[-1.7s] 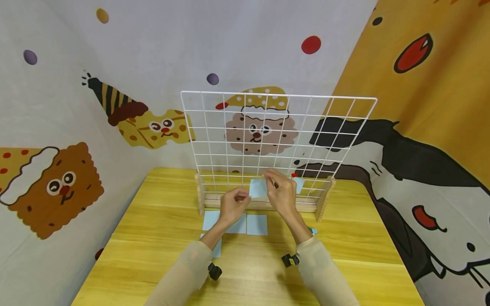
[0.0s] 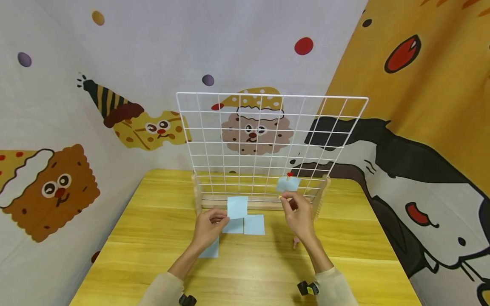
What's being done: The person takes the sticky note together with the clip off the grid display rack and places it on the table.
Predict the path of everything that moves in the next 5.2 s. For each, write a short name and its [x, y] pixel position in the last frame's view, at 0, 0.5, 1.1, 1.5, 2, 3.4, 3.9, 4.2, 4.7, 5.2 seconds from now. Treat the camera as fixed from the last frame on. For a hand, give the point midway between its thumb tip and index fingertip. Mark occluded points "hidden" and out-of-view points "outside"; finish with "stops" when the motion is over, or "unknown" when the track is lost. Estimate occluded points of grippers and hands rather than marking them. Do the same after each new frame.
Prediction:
light blue sticky note: [237, 207] [234, 220] [231, 235] [231, 240] [231, 244] [233, 246] stops
yellow heart clip: [280, 196] [294, 209] [304, 227] [304, 234] [302, 242] stops
left hand: [230, 218] [226, 231] [223, 245] [222, 250] [223, 252] [223, 257] [222, 257] [221, 253] [232, 239] [247, 221]
right hand: [282, 199] [297, 212] [308, 228] [309, 236] [307, 241] [305, 242] [306, 242] [307, 238] [311, 219] [308, 203]

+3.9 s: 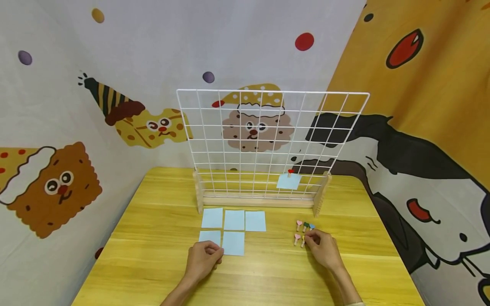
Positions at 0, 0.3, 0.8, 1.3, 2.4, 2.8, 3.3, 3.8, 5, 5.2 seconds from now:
left hand: [224, 253] [223, 250] [233, 235] [248, 217] [271, 199] [275, 193] [279, 189] stops
right hand: [307, 239] [308, 234] [312, 216] [309, 200] [296, 177] [292, 175] stops

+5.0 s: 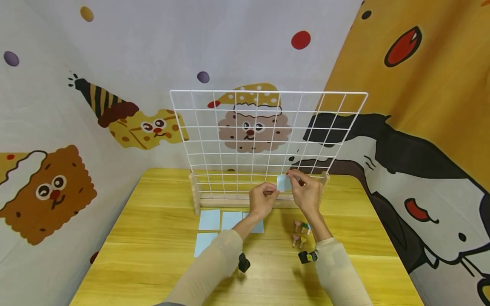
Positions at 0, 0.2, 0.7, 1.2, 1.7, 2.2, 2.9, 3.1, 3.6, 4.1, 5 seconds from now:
light blue sticky note: [285, 183] [284, 184] [284, 187] [281, 189] [272, 192] [265, 199] [254, 214] [253, 219] [248, 232] [247, 241] [252, 246]
red heart clip: [289, 173] [288, 172] [289, 171] [289, 173] [296, 187] [302, 202] [311, 225] [311, 230] [310, 241] stops
left hand: [280, 190] [279, 190] [277, 193] [273, 196] [265, 198] [257, 204] [246, 220] [244, 226] [240, 238] [239, 249] [245, 255]
right hand: [291, 173] [291, 173] [291, 172] [293, 175] [299, 188] [306, 203] [314, 225] [315, 230] [314, 241] stops

